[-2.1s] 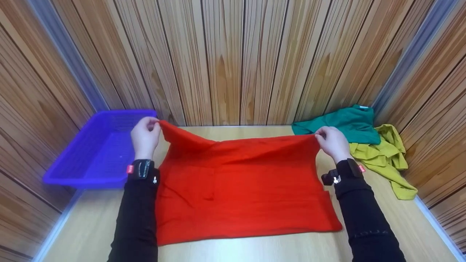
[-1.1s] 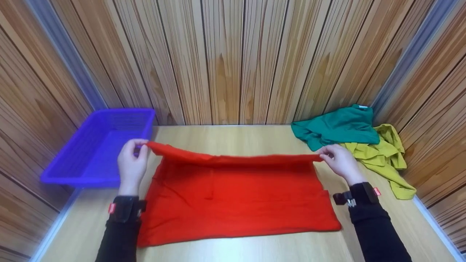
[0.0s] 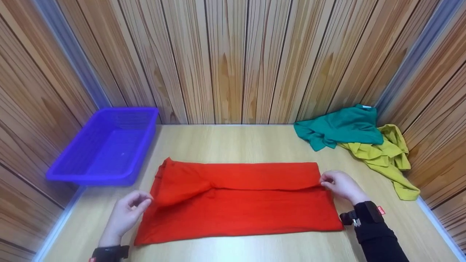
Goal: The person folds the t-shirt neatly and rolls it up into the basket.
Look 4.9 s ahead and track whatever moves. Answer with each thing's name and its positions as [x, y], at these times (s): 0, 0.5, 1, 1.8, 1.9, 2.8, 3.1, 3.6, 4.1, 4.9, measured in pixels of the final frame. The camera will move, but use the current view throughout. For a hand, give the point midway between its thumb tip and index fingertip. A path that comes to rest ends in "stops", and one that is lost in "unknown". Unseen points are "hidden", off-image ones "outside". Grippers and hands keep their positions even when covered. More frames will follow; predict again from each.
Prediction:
left hand: [155, 201] [158, 216] [162, 230] [170, 209] [174, 202] [181, 199] [185, 196] [206, 217] [210, 223] [167, 160]
right hand: [325, 184] [324, 188] [323, 190] [323, 190] [323, 191] [322, 190] [322, 190] [323, 191] [322, 190] [311, 167]

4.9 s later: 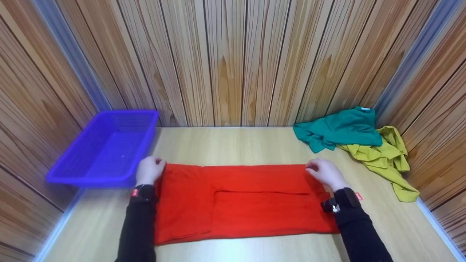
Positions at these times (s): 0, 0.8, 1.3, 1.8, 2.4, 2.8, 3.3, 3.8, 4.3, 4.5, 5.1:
red t-shirt: [240, 201] [240, 201] [240, 201] [240, 201] [238, 200] [238, 200] [237, 184] [238, 177] stops
left hand: [167, 162] [162, 163] [158, 155] [165, 163] [186, 204] [195, 213] [201, 191] [205, 179] [207, 174] [210, 178] [223, 186]
right hand: [310, 169] [307, 170] [307, 170] [304, 170] [286, 190] [285, 196] [284, 183] [284, 179] [288, 185] [287, 183] [285, 176]

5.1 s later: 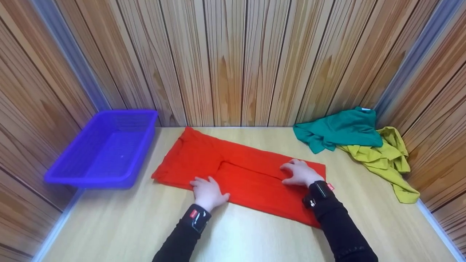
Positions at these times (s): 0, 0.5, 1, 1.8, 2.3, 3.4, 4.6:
red t-shirt: [240, 176] [245, 171] [245, 171] [243, 172] [228, 169] [220, 169] [226, 163]
left hand: [222, 187] [219, 172] [221, 172] [251, 190] [221, 178] [234, 201] [229, 177]
right hand: [284, 177] [286, 178] [285, 178] [282, 178] [261, 184] [246, 167] [252, 187]

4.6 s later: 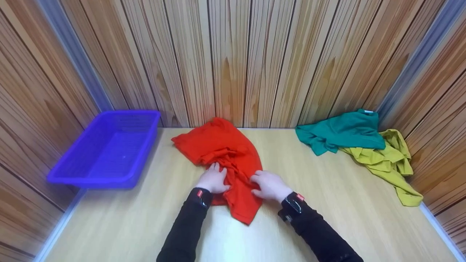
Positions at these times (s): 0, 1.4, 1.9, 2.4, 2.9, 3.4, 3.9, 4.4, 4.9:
red t-shirt: [229, 164] [234, 170] [233, 169] [236, 168] [238, 170] stops
left hand: [232, 178] [233, 200] [237, 197] [239, 194] [240, 196] [230, 201] [213, 212] [209, 216] [211, 216]
right hand: [255, 188] [254, 164] [257, 168] [258, 170] [261, 169] [263, 184] [269, 207] [272, 218] [272, 219]

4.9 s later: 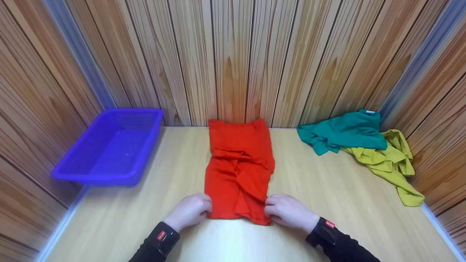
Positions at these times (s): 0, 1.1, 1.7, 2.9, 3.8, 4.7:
left hand: [212, 213] [211, 189] [214, 181] [223, 202] [219, 173] [207, 180]
right hand: [273, 217] [281, 203] [293, 189] [291, 191] [280, 172] [285, 183]

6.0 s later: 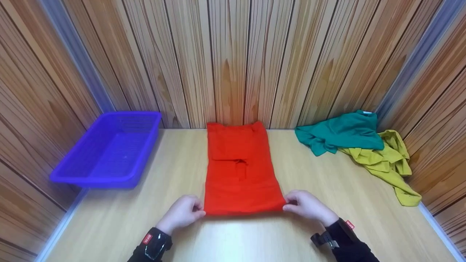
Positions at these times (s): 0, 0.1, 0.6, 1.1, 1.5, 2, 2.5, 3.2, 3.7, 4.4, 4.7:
left hand: [205, 214] [206, 217] [206, 227] [210, 217] [212, 227] [209, 223] [210, 211] [210, 203] [210, 203] [210, 203] [217, 207]
right hand: [286, 209] [288, 213] [290, 225] [283, 214] [279, 226] [282, 223] [283, 211] [281, 202] [266, 203] [258, 207] [258, 208]

